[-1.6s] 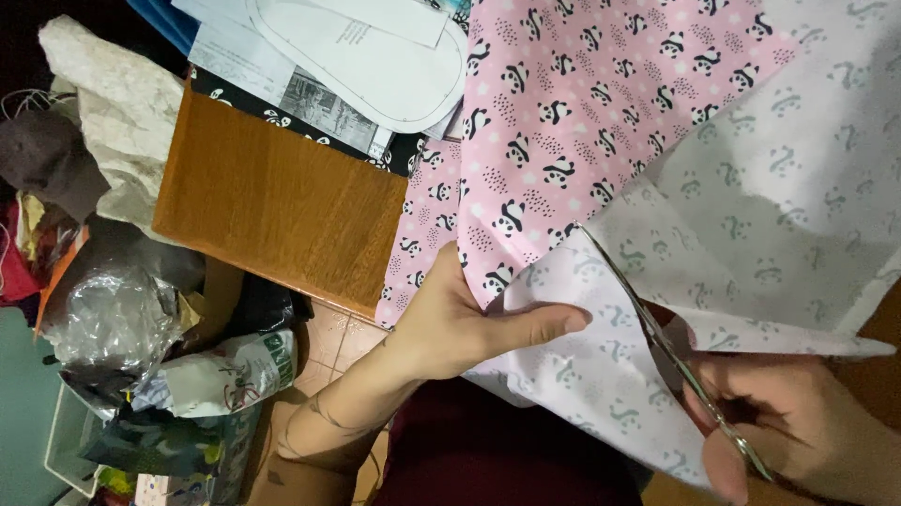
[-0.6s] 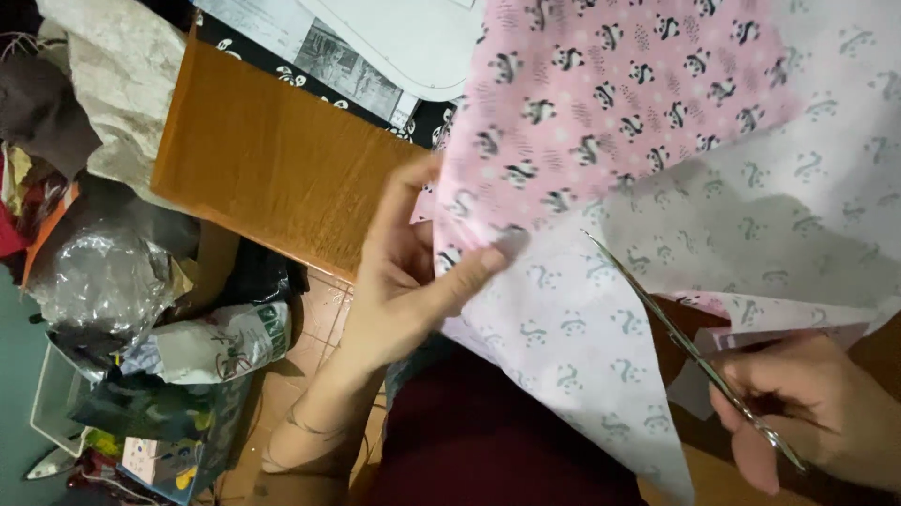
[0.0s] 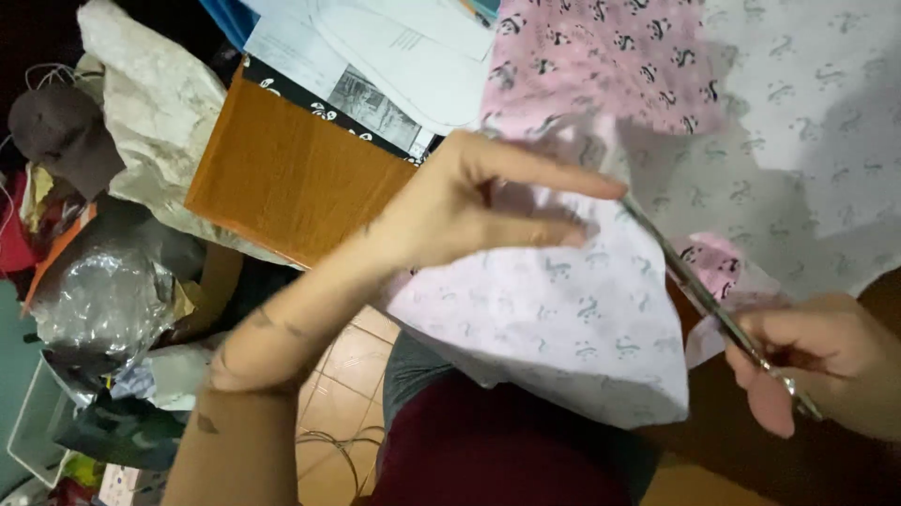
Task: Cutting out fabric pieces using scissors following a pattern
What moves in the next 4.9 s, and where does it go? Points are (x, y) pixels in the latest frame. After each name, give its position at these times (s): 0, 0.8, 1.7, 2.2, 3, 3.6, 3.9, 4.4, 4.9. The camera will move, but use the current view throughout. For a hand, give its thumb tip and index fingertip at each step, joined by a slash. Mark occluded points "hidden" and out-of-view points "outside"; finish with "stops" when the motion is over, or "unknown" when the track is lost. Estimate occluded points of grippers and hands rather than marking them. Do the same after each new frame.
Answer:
metal scissors: (700, 295) (713, 302) (706, 318) (693, 323) (685, 330) (687, 337) (691, 346) (690, 348) (745, 335)
large pink panda-print fabric sheet: (690, 134) (842, 19) (776, 70) (771, 86) (755, 98) (747, 109) (738, 113) (741, 123) (779, 98)
left hand: (585, 248)/(613, 201) (642, 201)/(680, 162) (628, 247)/(697, 180) (624, 264)/(696, 204) (607, 280)/(681, 222) (607, 287)/(680, 230) (602, 293)/(673, 245) (593, 302)/(667, 255) (621, 262)/(694, 212)
right hand: (749, 368)/(748, 391) (754, 370)/(768, 372) (700, 412)/(742, 389) (697, 412)/(749, 384) (703, 446)/(768, 394) (717, 453)/(766, 391) (719, 456)/(777, 408) (719, 443)/(753, 406) (752, 435)/(813, 387)

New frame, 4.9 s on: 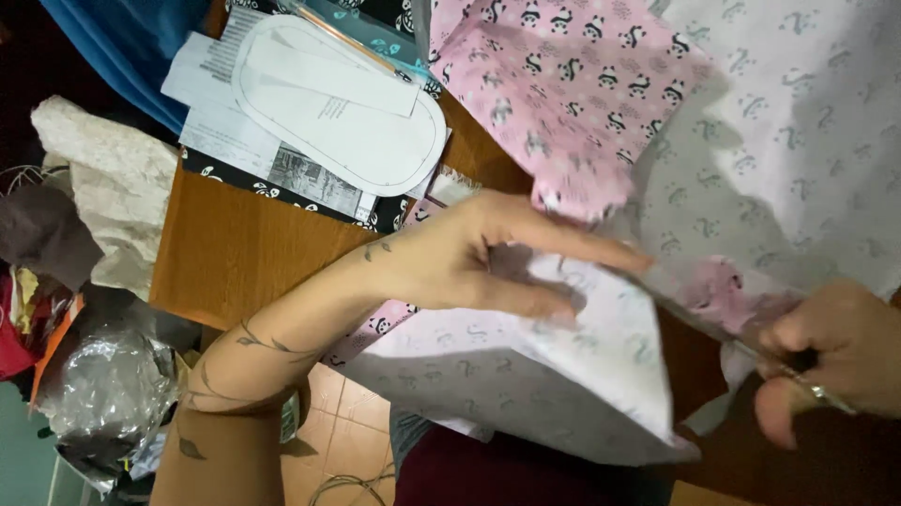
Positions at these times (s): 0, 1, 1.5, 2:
metal scissors: (732, 340) (708, 356) (680, 358) (684, 357)
large pink panda-print fabric sheet: (690, 141) (679, 161) (685, 165) (684, 168)
left hand: (570, 319)/(627, 269) (578, 338)/(626, 247) (585, 359)/(635, 282) (581, 355)/(634, 283)
right hand: (756, 447)/(809, 388) (739, 477)/(787, 409) (714, 490)/(757, 406) (722, 476)/(767, 405)

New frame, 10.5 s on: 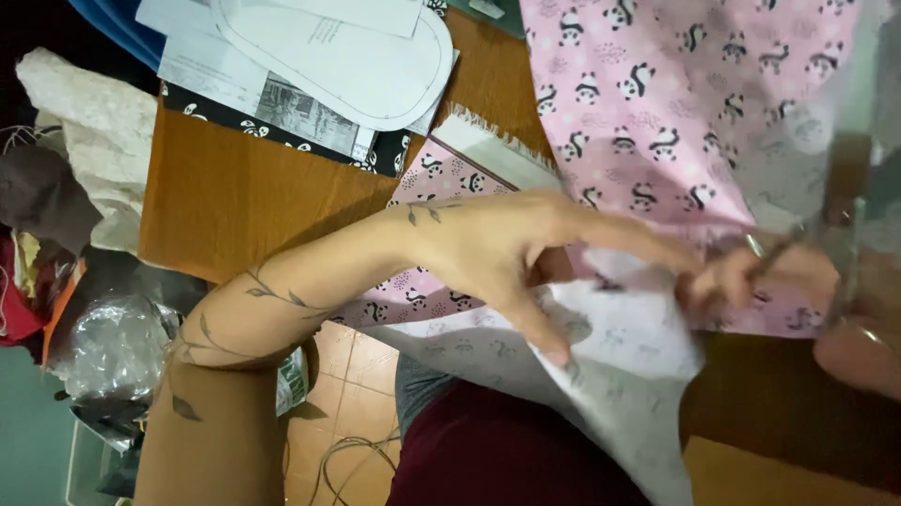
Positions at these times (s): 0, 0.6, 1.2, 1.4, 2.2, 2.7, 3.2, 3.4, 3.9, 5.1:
metal scissors: (842, 211) (787, 109) outside outside (707, 81) outside outside outside outside (758, 293)
large pink panda-print fabric sheet: (718, 141) (812, 153) outside outside outside stops
smaller panda-print fabric piece: (577, 351) (589, 344) (590, 329) (603, 336) (619, 331) (778, 223) (809, 114) (769, 70) (772, 43) (643, 88)
left hand: (566, 363)/(688, 262) (550, 339)/(591, 285) (615, 298)/(694, 142) (628, 299)/(730, 80) (674, 260)/(687, 236) (532, 141)/(539, 127) outside (865, 255)/(859, 254) (669, 141)/(739, 126) (594, 217)/(581, 146)
right hand: (789, 365)/(754, 301) outside/(890, 197) (639, 133)/(715, 24) outside (680, 176)/(761, 113) outside outside outside (824, 244)/outside (778, 385)/(780, 363)

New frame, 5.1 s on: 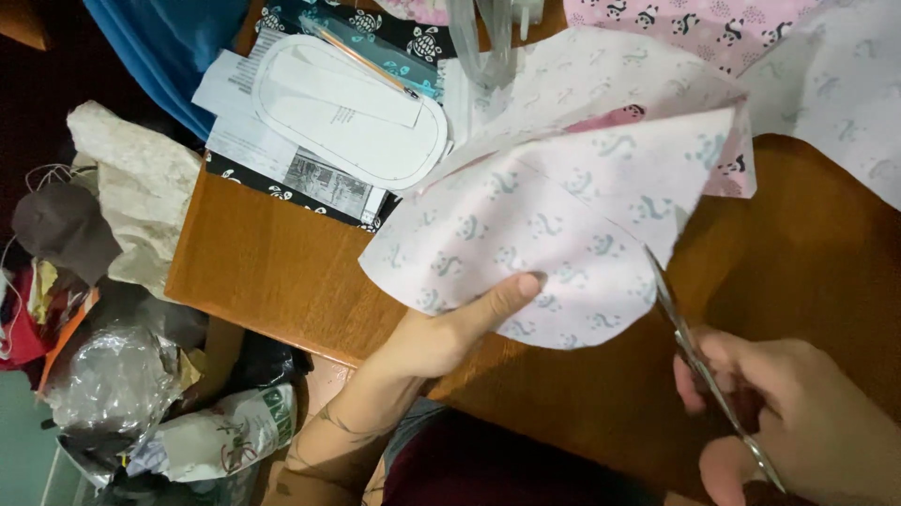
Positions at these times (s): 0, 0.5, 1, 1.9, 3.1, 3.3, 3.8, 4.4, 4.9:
metal scissors: (690, 349) (693, 352) (695, 348) (677, 359) (681, 372) (670, 381) (656, 389) (659, 378) (658, 377)
smaller panda-print fabric piece: (570, 190) (579, 205) (576, 207) (534, 229) (536, 251) (556, 259) (550, 267) (534, 266) (525, 267)
left hand: (534, 283)/(531, 226) (552, 320)/(534, 236) (546, 326)/(529, 242) (498, 340)/(480, 244) (503, 362)/(504, 289) (514, 391)/(514, 374) (509, 408)/(522, 380) (498, 394)/(499, 352) (493, 393)/(500, 338)
right hand: (708, 431)/(707, 411) (720, 422)/(697, 417) (664, 477)/(715, 419) (682, 505)/(737, 441) outside/(714, 445) (666, 495)/(708, 454) (647, 468)/(687, 443) (663, 499)/(712, 459) (656, 474)/(703, 444)

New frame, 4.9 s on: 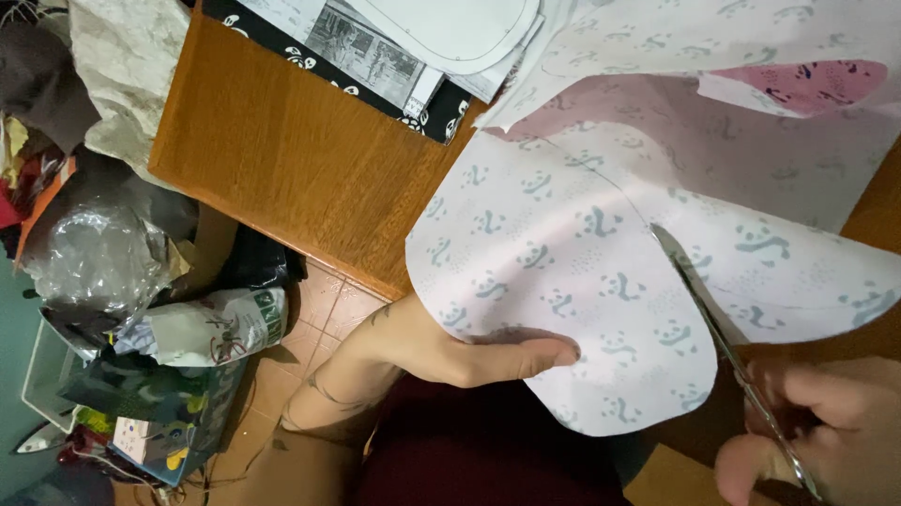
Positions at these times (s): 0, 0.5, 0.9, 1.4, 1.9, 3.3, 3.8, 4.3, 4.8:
metal scissors: (729, 354) (737, 349) (709, 370) (684, 359) (677, 352) (773, 354) (743, 329) (730, 307) (730, 306)
smaller panda-print fabric piece: (641, 204) (641, 186) (625, 199) (624, 195) (629, 196) (732, 188) (802, 98) (799, 121) (795, 118)
left hand: (567, 354)/(581, 289) (538, 343)/(578, 253) (518, 273)/(529, 237) (528, 292)/(553, 237) (530, 292)/(548, 229) (635, 173)/(704, 143) (706, 187)/(783, 57) (706, 209)/(779, 70) (715, 201)/(785, 53)
right hand: (703, 454)/(773, 435) (713, 456)/(785, 440) (716, 403)/(721, 416) (699, 443)/(698, 410) (662, 486)/(699, 427) (882, 383)/(873, 387) (742, 470)/(793, 404) (720, 449)/(761, 387) (693, 437)/(763, 390)

